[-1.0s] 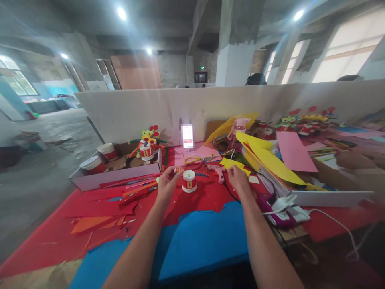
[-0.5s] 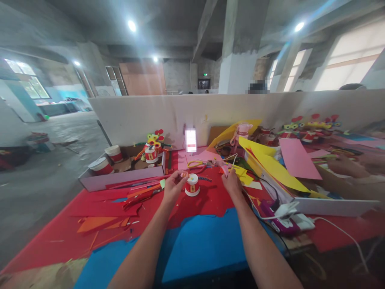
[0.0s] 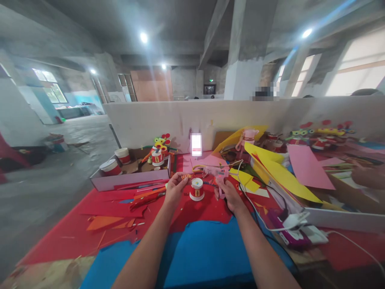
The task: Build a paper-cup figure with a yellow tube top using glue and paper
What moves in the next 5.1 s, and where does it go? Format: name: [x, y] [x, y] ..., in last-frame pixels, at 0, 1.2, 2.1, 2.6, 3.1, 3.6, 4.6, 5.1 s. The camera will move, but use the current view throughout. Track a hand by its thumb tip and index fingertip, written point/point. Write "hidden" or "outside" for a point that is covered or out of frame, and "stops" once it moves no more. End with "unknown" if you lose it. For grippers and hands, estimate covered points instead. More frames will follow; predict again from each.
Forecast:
pink hot glue gun: [218, 173] [212, 177] [213, 177] [213, 177] [213, 177] [213, 177] [213, 177] [226, 170]
right hand: [215, 180]/[216, 183] [214, 183]/[214, 191] [214, 182]/[215, 190] [214, 182]/[216, 190] [214, 182]/[216, 190] [215, 181]/[215, 189] [216, 181]/[215, 190] [220, 173]/[222, 177]

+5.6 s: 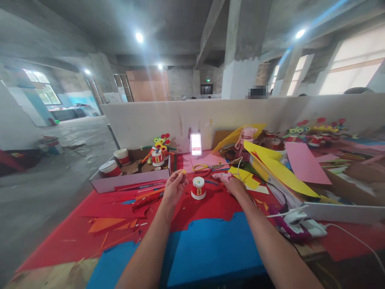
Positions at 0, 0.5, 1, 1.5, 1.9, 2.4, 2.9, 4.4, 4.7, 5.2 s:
small yellow paper tube: [183, 173] [187, 173] [190, 174] [196, 179] hidden hidden hidden hidden hidden hidden
left hand: [183, 174]/[183, 171] [186, 175]/[184, 172] [191, 175]/[190, 172] [199, 180]/[198, 178] [199, 181]/[199, 178] [200, 181]/[200, 181] [201, 182]/[202, 183] [195, 184]/[201, 183] stops
right hand: [220, 178]/[225, 183] [198, 184]/[203, 174] [197, 190]/[198, 183] [197, 192]/[200, 183] [198, 192]/[199, 183] [198, 191]/[200, 184] [198, 191]/[199, 184] [199, 187]/[197, 183] stops

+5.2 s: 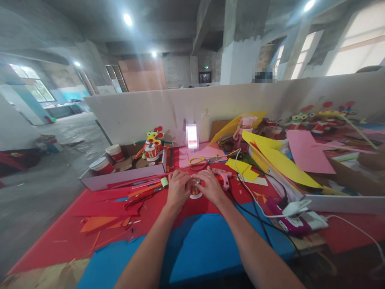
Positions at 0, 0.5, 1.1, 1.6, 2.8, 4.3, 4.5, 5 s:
left hand: [189, 180]/[194, 181] [189, 181]/[196, 180] [189, 180]/[195, 181] [188, 179]/[195, 175] [188, 180]/[196, 176] [188, 179]/[194, 176] [185, 179]/[192, 174] [177, 178]/[185, 172]
right hand: [194, 183]/[190, 180] [198, 182]/[193, 178] [199, 184]/[193, 180] [196, 184]/[195, 172] [197, 183]/[194, 176] [195, 181]/[194, 173] [202, 172]/[199, 168] [206, 170]/[205, 174]

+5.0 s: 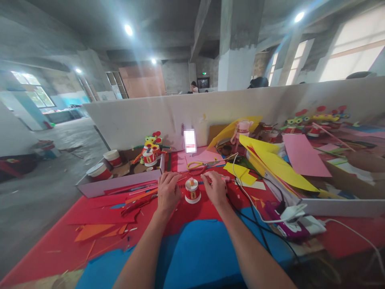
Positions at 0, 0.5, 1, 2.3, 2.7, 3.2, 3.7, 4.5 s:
left hand: [175, 183]/[183, 177] [159, 179]/[166, 173] [160, 180]/[167, 176] [169, 182]/[174, 180] [170, 182]/[176, 180] [172, 182]/[177, 181] [172, 183]/[177, 181] [174, 184]/[180, 180]

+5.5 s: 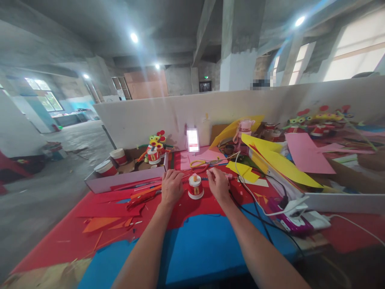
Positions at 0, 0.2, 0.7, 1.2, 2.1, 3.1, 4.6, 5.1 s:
left hand: [179, 179]/[185, 176] [180, 179]/[186, 176] [179, 179]/[185, 176] [183, 180]/[193, 170] [187, 180]/[197, 174] [187, 181]/[195, 179] [190, 182]/[197, 179] [182, 180]/[190, 173]
right hand: [208, 171]/[208, 176] [208, 171]/[207, 177] [210, 170]/[208, 174] [192, 185]/[195, 172] [194, 183]/[193, 177] [195, 182]/[194, 179] [197, 183]/[194, 178] [212, 169]/[207, 166]

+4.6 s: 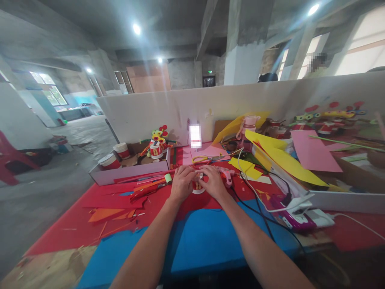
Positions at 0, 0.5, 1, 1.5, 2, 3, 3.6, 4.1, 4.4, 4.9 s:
red and white paper cup: [198, 184] [197, 182] [197, 182] [197, 182] [195, 175] stops
left hand: [192, 177]/[199, 174] [184, 175]/[192, 168] [170, 171]/[178, 165] [169, 170]/[176, 167] [171, 171]/[178, 168] [170, 153]/[171, 154] [169, 158]/[170, 162] [177, 164]/[178, 164] [173, 159]/[174, 160] [195, 177]/[195, 173]
right hand: [198, 178]/[196, 173] [214, 164]/[209, 161] [228, 161]/[220, 159] [196, 178]/[203, 170] [192, 175]/[196, 167] [207, 167]/[207, 176] [213, 164]/[211, 173] [205, 168]/[205, 177] [205, 168]/[205, 176] [196, 173]/[194, 178]

